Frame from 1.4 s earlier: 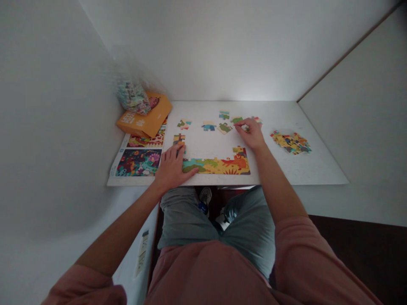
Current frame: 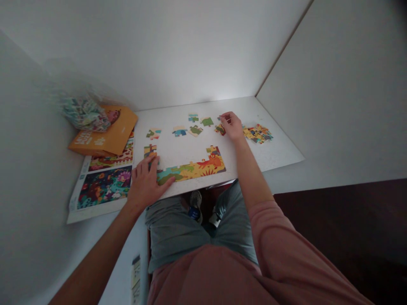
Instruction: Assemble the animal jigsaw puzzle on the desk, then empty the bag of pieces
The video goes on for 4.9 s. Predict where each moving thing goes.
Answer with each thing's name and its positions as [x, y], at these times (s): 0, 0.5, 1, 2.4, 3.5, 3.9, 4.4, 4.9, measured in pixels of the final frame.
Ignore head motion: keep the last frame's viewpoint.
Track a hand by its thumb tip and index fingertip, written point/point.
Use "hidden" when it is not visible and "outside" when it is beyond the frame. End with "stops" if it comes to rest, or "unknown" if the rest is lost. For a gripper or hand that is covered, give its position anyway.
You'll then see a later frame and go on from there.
brown and yellow tree-trunk puzzle piece: [220, 130] [221, 129] [224, 128] [212, 139] [209, 142] stops
right hand: [220, 116]/[219, 117] [220, 132]/[220, 129] [219, 139]/[223, 127] [208, 144]/[205, 138] [221, 120]/[217, 116] [214, 125]/[208, 116] [207, 129]/[208, 122] [206, 132]/[209, 122]

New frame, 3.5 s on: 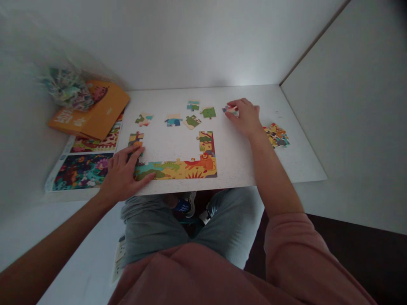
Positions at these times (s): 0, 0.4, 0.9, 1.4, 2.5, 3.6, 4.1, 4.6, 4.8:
green foliage corner puzzle piece: [208, 113] [208, 112] [208, 115] [204, 121] hidden [205, 127] stops
green tree with branches corner puzzle piece: [193, 122] [193, 122] [193, 122] [193, 122] [188, 124] [190, 116] [197, 121] [212, 109] [211, 112]
right hand: [227, 113]/[224, 106] [217, 117]/[212, 106] [209, 121]/[211, 112] [203, 125]/[210, 114] [185, 130]/[187, 121] [185, 113]/[192, 102] [189, 115]/[194, 112] [211, 102]/[214, 100] [212, 106]/[214, 101]

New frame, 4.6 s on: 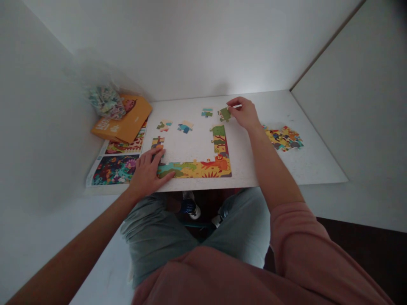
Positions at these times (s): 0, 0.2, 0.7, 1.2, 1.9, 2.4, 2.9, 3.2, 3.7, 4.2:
green tree with branches corner puzzle piece: [225, 114] [224, 117] [225, 117] hidden hidden hidden [226, 116] [225, 118] [224, 116] [203, 118]
green puzzle piece with blue cloud: [207, 113] [207, 113] [207, 113] [207, 113] [207, 132] stops
right hand: [224, 108]/[227, 106] [224, 112]/[226, 107] [225, 115]/[225, 109] [210, 119]/[212, 108] [210, 136]/[213, 129] [211, 136]/[211, 128] [226, 120]/[231, 115] [224, 121]/[226, 117] [222, 119]/[225, 111] [200, 120]/[200, 112]

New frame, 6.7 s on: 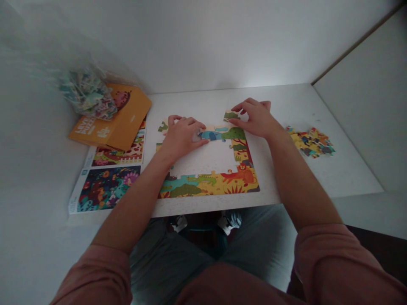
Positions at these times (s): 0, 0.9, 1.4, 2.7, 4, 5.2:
green, blue and red puzzle piece: [164, 128] [169, 127] [168, 127] [193, 135] [193, 135] [176, 131]
left hand: [206, 138]/[205, 132] [176, 125]/[170, 116] [169, 131]/[164, 122] [192, 136]/[188, 125] [199, 141]/[200, 129] [180, 140]/[172, 127]
right hand: [227, 119]/[230, 115] [227, 121]/[234, 111] [223, 121]/[232, 109] [223, 118]/[228, 108] [229, 111]/[234, 103] [255, 124]/[264, 114]

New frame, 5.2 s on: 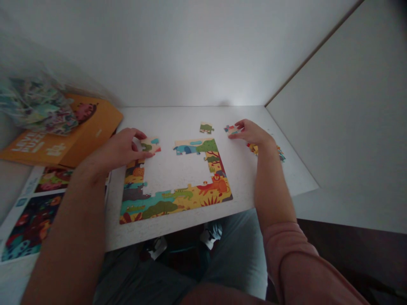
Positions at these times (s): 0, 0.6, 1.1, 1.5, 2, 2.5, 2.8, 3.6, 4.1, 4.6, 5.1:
green tree with branches corner puzzle piece: [206, 128] [206, 128] [206, 128] [206, 128] [206, 128] [206, 128] [206, 128] [206, 128] [204, 130] [208, 130] [173, 137]
green, blue and red puzzle piece: [151, 146] [150, 146] [154, 147] [156, 148] [154, 150] [161, 151] [158, 150] stops
pink and blue puzzle piece: [232, 130] [218, 128] [191, 146] [171, 148] stops
left hand: [155, 155]/[147, 142] [154, 154]/[149, 141] [153, 157]/[155, 141] [154, 158]/[158, 143] [155, 160]/[157, 145] [172, 158]/[174, 146] [166, 157]/[169, 146] [167, 155]/[169, 146] [149, 149]/[144, 148] [143, 160]/[137, 154] [141, 129]/[142, 129]
right hand: [227, 138]/[233, 129] [216, 130]/[222, 119] [187, 140]/[187, 136] [165, 147]/[166, 141] [166, 145]/[166, 141] [191, 136]/[193, 132] [188, 139]/[190, 137] [177, 155]/[173, 157] [192, 149]/[194, 126] [204, 135]/[210, 129] [171, 137]/[180, 128]

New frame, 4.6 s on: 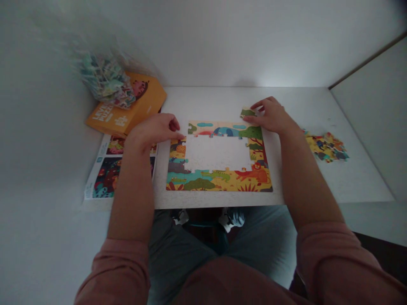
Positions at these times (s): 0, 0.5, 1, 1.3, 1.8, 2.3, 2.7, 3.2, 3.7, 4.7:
green tree with branches corner puzzle piece: [248, 114] [216, 116] [183, 127] [180, 130] [181, 128] stops
left hand: [182, 138]/[177, 132] [185, 106]/[184, 107] [177, 102]/[177, 101] [177, 110]/[180, 110] [181, 136]/[180, 125] [183, 134]/[183, 124] [183, 135]/[181, 126] [183, 134]/[181, 125] [186, 130]/[181, 124] [186, 131]/[183, 124]
right hand: [242, 119]/[249, 113] [213, 117]/[221, 109] [178, 127]/[187, 119] [181, 129]/[182, 122] [211, 136]/[204, 131] [211, 140]/[199, 133] [211, 141]/[199, 133] [211, 142]/[199, 134] [243, 107]/[243, 107] [240, 115]/[239, 110]

